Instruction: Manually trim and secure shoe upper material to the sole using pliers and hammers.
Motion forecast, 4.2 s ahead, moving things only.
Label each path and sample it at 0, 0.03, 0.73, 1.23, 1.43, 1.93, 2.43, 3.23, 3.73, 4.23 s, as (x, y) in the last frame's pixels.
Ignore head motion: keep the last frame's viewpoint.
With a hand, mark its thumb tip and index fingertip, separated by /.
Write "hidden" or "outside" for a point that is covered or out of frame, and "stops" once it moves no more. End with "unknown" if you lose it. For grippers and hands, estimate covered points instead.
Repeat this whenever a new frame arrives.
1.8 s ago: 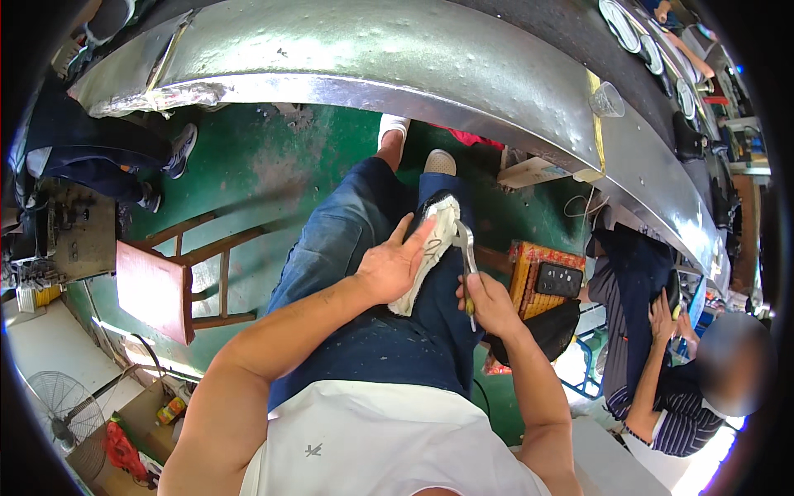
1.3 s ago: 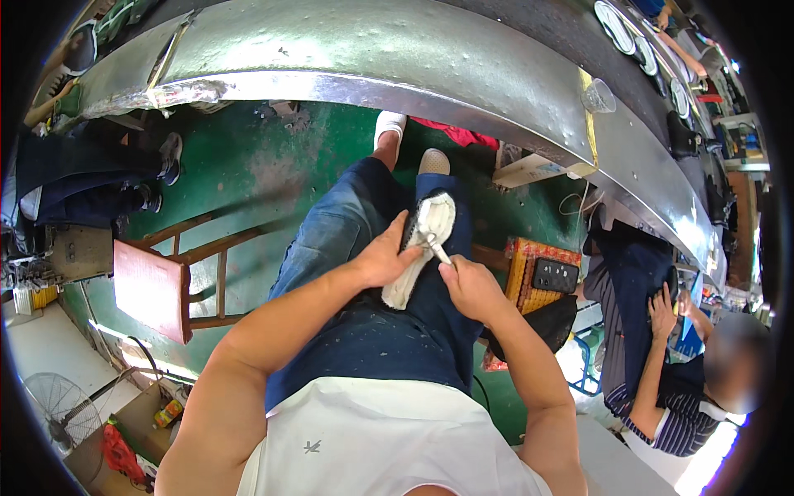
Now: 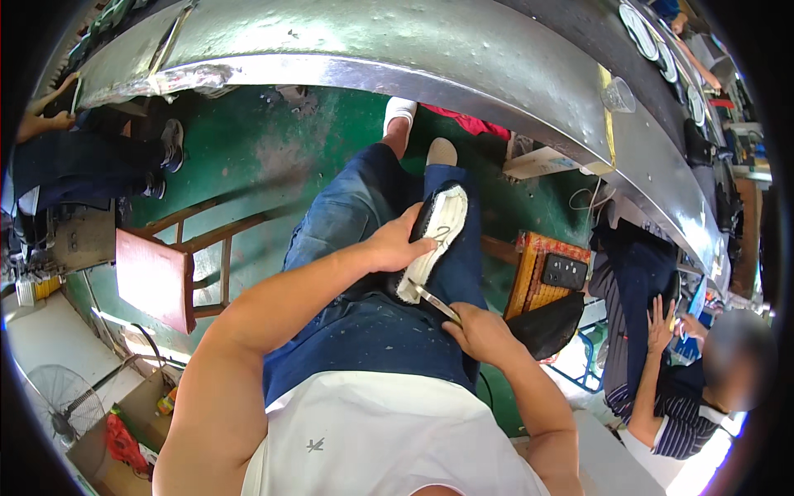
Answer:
metal lasting pliers with hammer head: (434, 303) (435, 304) (464, 259) (460, 247) (456, 258) (499, 233) (490, 224) (606, 187) (636, 133) (635, 138)
black ankle boot with white insole: (431, 242) (431, 242) (428, 241) (431, 243) (430, 245) (435, 252) (433, 250) (397, 116) outside outside
left hand: (432, 245)/(419, 204) (431, 249)/(417, 206) (425, 228)/(417, 210) (441, 209)/(433, 205) (449, 212)/(441, 207) (456, 223)/(446, 223) (456, 227)/(445, 223) (380, 118)/(378, 85) outside outside
right hand: (446, 324)/(452, 312) (448, 325)/(455, 314) (459, 289)/(460, 289) (451, 270)/(449, 279) (446, 276)/(440, 283) (492, 247)/(475, 261) (490, 234)/(480, 250) (589, 207)/(591, 199) (634, 144)/(647, 150) (631, 150)/(645, 154)

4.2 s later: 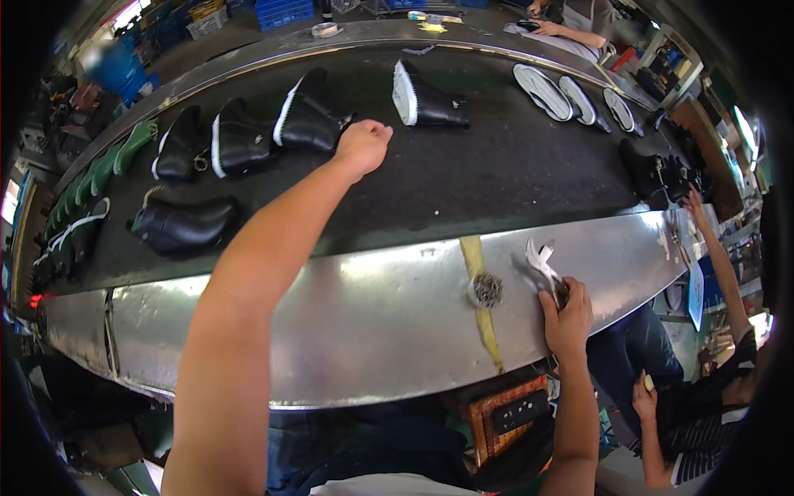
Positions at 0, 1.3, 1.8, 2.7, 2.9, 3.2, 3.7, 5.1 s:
metal lasting pliers with hammer head: (547, 273) (403, 437) (389, 463) (374, 477) (369, 456) (367, 460) (386, 474) (413, 471)
black ankle boot with white insole: (424, 99) outside (350, 468) (351, 472) (348, 469) (345, 472) outside (360, 471)
left hand: (390, 131)/(379, 136) outside (335, 445)/(329, 412) (343, 447)/(342, 422) (338, 443)/(338, 420) (333, 444)/(336, 418) outside/(333, 492) (352, 491)/(342, 452)
right hand: (544, 295)/(564, 282) (465, 437)/(406, 458) outside/(383, 469) (376, 489)/(375, 489) (373, 475)/(379, 472) (379, 480)/(381, 469) outside/(375, 477) (405, 490)/(405, 472)

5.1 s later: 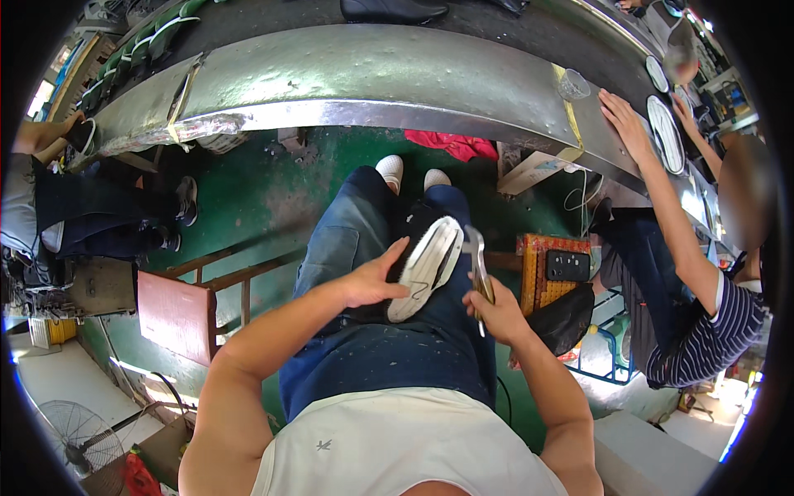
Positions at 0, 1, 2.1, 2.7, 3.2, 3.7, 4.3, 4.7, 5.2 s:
metal lasting pliers with hammer head: (479, 270) (426, 280) (436, 231) (432, 266) (489, 265) (458, 216) (461, 303) (454, 300) (494, 229)
black ankle boot with white insole: (422, 262) (417, 255) (420, 255) (422, 255) (411, 247) (402, 267) (403, 279) (405, 282) (406, 268)
left hand: (404, 290)/(404, 240) (386, 238)/(394, 240) (422, 273)/(425, 239) (412, 287)/(389, 246) (351, 278)/(384, 254) (362, 303)/(369, 257) (407, 302)/(407, 257) (406, 300)/(407, 257) (363, 300)/(376, 241)
right hand: (467, 293)/(467, 278) (436, 302)/(442, 287) (448, 249)/(458, 254) (443, 282)/(451, 287) (480, 286)/(477, 286) (445, 243)/(459, 239) (488, 318)/(484, 287) (499, 304)/(494, 293) (487, 266)/(497, 248)

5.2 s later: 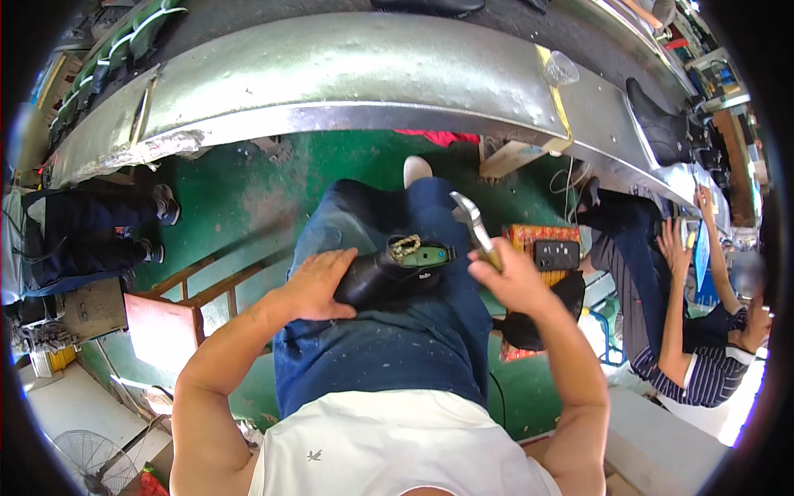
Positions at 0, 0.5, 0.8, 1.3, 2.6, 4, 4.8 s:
metal lasting pliers with hammer head: (478, 231) (447, 212) (469, 239) (456, 277) (455, 271) (439, 250) (433, 218)
black ankle boot with white insole: (388, 274) (396, 258) (416, 235) (424, 250) (429, 254) (414, 247) (418, 248)
left hand: (347, 309)/(356, 248) (383, 261)/(371, 229) (417, 182)/(406, 173) (401, 219)/(411, 216) (405, 251)/(400, 232) (411, 249)/(412, 215) (419, 250)/(389, 214)
right hand: (471, 271)/(482, 250) (435, 232)/(440, 239) (458, 257)/(455, 257) (458, 305)/(451, 300) (472, 299)/(473, 275) (442, 272)/(439, 277) (442, 231)/(452, 248)

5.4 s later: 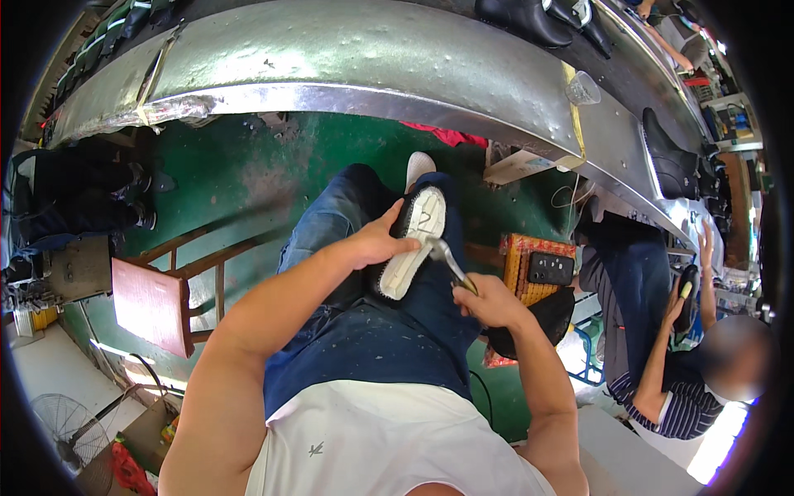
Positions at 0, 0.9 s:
left hand: (420, 247)/(398, 201) (409, 276)/(387, 228)
right hand: (453, 289)/(460, 297) (452, 298)/(455, 314)

